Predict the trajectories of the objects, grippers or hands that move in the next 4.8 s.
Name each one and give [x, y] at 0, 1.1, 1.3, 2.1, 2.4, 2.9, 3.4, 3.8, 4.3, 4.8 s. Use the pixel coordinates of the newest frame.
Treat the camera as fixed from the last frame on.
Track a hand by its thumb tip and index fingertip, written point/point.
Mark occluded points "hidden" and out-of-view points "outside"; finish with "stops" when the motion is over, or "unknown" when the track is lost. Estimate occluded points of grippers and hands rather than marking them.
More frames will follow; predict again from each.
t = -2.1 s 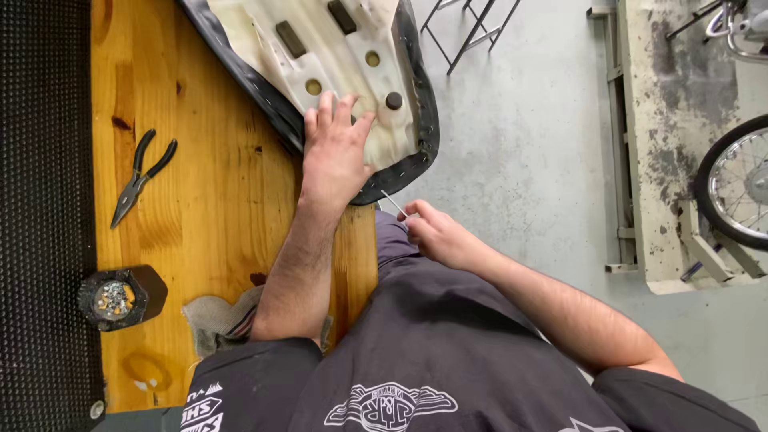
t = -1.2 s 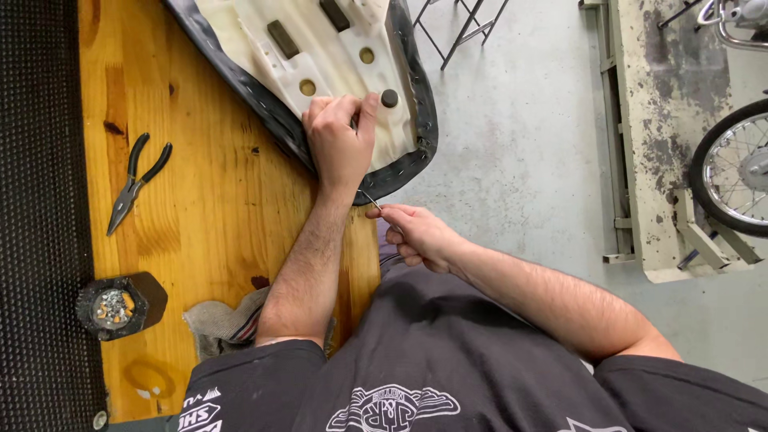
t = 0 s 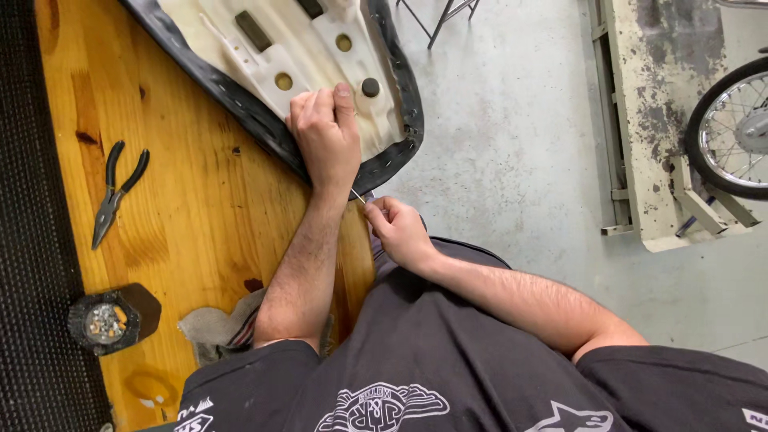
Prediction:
motorcycle seat with white base and black cover: [288, 46] outside outside outside outside outside outside outside outside outside
small screwdriver: [366, 204] [432, 167] [428, 166] [422, 165] [420, 161] [423, 178] [422, 171] [407, 183] [431, 173] [427, 149]
left hand: [342, 87]/[340, 112] [416, 148]/[416, 93] [414, 154]/[417, 97] [412, 159]/[412, 106] [416, 157]/[412, 105] [407, 119]/[409, 80] [410, 121]/[409, 92] [415, 123]/[414, 112] [416, 112]/[408, 102] [413, 109]/[409, 103]
right hand: [367, 208]/[367, 218] [434, 172]/[437, 184] [428, 167]/[431, 184] [423, 165]/[429, 185] [423, 160]/[425, 181] [427, 184]/[413, 186] [426, 176]/[417, 166] [409, 191]/[403, 181] [429, 184]/[426, 183] [414, 159]/[419, 150]

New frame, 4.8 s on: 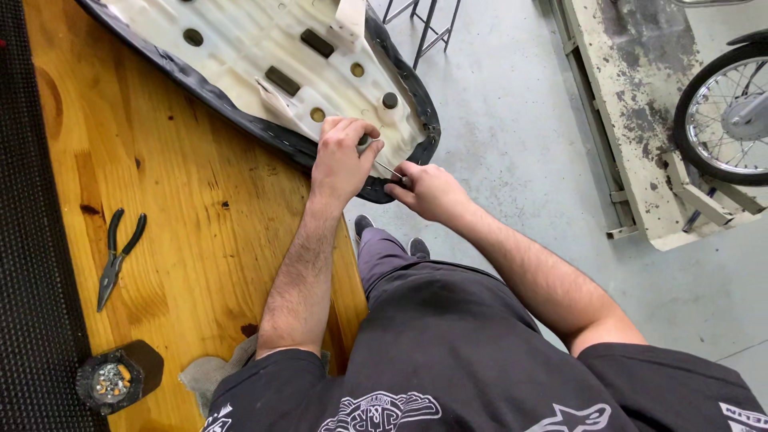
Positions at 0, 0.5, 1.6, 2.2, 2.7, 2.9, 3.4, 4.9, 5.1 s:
small screwdriver: [401, 178] [403, 183] [398, 179] [410, 165] [413, 181] [409, 178] [409, 150] [434, 148] [432, 155]
right hand: [390, 188]/[394, 180] [396, 192]/[397, 194] [387, 193]/[390, 185] [397, 166]/[396, 162] [407, 188]/[410, 184] [404, 187]/[409, 182] [407, 157]/[406, 150] [420, 158]/[429, 162] [417, 166]/[423, 166]

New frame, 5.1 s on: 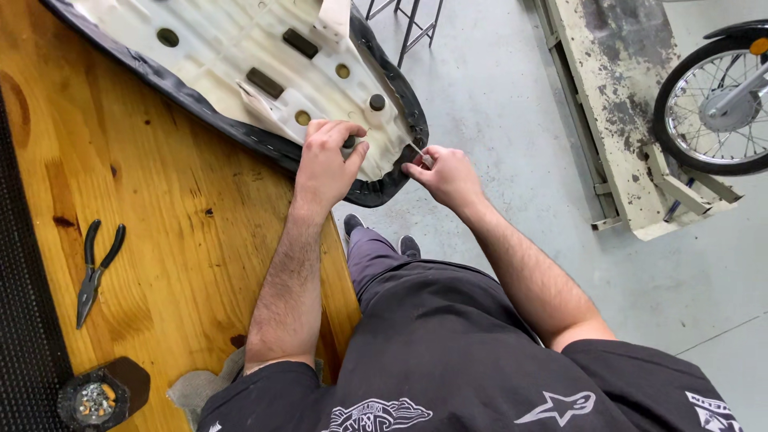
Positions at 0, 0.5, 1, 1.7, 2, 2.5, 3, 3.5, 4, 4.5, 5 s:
small screwdriver: [422, 155] [429, 153] [433, 140] [418, 151] [421, 147] [439, 145] [421, 132] [432, 135] [446, 139] [415, 142] [431, 125]
right hand: [407, 166]/[414, 166] [421, 170]/[425, 169] [420, 148]/[421, 147] [410, 158]/[414, 151] [416, 151]/[418, 144] [438, 152]/[439, 154] [397, 150]/[410, 148] [418, 147]/[423, 147] [433, 151]/[439, 158] [402, 153]/[401, 150] [419, 135]/[421, 130]

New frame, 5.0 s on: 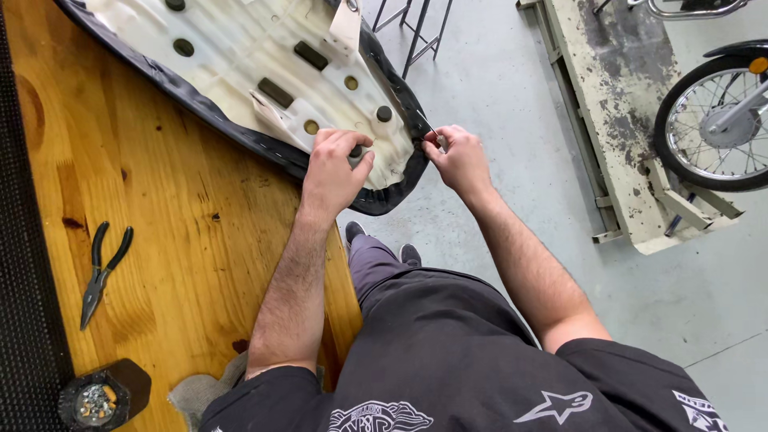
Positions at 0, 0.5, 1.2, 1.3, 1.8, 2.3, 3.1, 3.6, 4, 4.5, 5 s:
motorcycle seat with white base and black cover: [257, 49] [256, 50] [255, 48] [255, 49] [258, 48] [255, 45] [254, 45] [253, 43] [255, 44] [255, 43] [234, 76]
small screwdriver: [437, 136] [445, 136] [434, 124] [434, 126] [430, 137] [414, 105] [425, 98] [402, 91] [416, 84] [415, 144] [401, 127]
left hand: [371, 155]/[371, 147] [371, 154]/[371, 147] [370, 155]/[369, 147] [370, 156]/[369, 148] [370, 155]/[370, 147] [371, 155]/[371, 146] [370, 155]/[369, 146] [371, 154]/[370, 146] [370, 155]/[370, 145] [370, 155]/[369, 147] [335, 167]/[317, 195]
right hand: [424, 144]/[427, 140] [436, 138]/[433, 139] [418, 127]/[422, 126] [420, 131]/[424, 131] [405, 146]/[417, 144] [409, 111]/[413, 108] [402, 100]/[410, 98] [403, 96]/[402, 89] [406, 77]/[407, 78] [397, 148]/[402, 147] [381, 133]/[382, 127]

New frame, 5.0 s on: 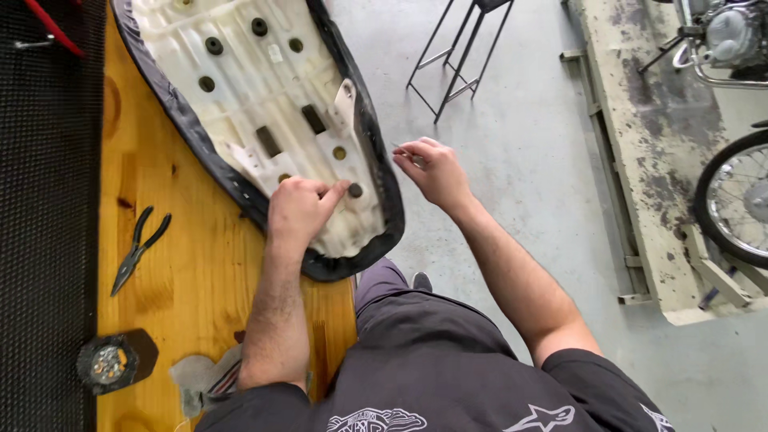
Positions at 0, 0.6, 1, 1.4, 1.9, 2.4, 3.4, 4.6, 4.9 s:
motorcycle seat with white base and black cover: [274, 96] [245, 119] [232, 124] [226, 133] [229, 130] [234, 127] [240, 123] [235, 130] [233, 130]
small screwdriver: [413, 156] [337, 170] [352, 170] [339, 227] [341, 164] [341, 171] [348, 160] [340, 233] [363, 191]
left hand: [347, 184]/[329, 206] [285, 196]/[272, 239] [279, 194]/[269, 236] [275, 194]/[265, 237] [278, 193]/[271, 234] [281, 192]/[273, 233] [304, 191]/[294, 224] [294, 192]/[288, 226] [292, 191]/[288, 224]
right hand: [394, 158]/[396, 153] [338, 175]/[340, 170] [332, 188]/[340, 181] [320, 245]/[331, 223] [336, 171]/[340, 160] [341, 176]/[342, 166] [349, 169]/[354, 162] [334, 244]/[332, 240] [332, 198]/[346, 197]

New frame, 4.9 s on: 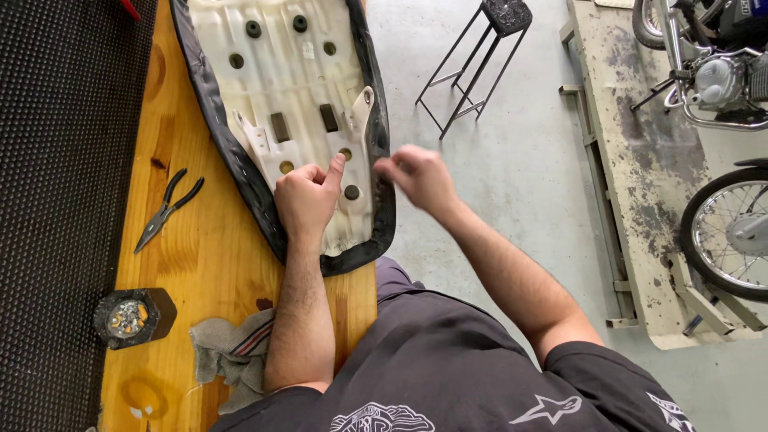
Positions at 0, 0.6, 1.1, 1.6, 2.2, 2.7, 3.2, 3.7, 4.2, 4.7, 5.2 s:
motorcycle seat with white base and black cover: [295, 91] [296, 91] [297, 92] [298, 91] [296, 92] [302, 91] [298, 94] [277, 95] [271, 103] stops
small screwdriver: [402, 167] [377, 141] [379, 138] [380, 139] [383, 144] [393, 149] [398, 158] [366, 175] [379, 109] [358, 98] [366, 101]
left hand: [341, 157]/[330, 190] [342, 157]/[332, 189] [342, 158]/[331, 188] [343, 158]/[333, 188] [342, 157]/[331, 187] [341, 156]/[330, 187] [251, 151]/[246, 163] [253, 158]/[220, 189] [174, 199]/[163, 201] [188, 207]/[170, 217] [193, 221]/[182, 225]
right hand: [373, 171]/[385, 172] [373, 147]/[374, 141] [371, 143]/[377, 141] [373, 147]/[375, 140] [372, 147]/[376, 142] [379, 162]/[387, 139] [387, 158]/[396, 169] [358, 180]/[365, 187] [380, 121]/[380, 115] [354, 115]/[351, 106] [384, 119]/[390, 91]

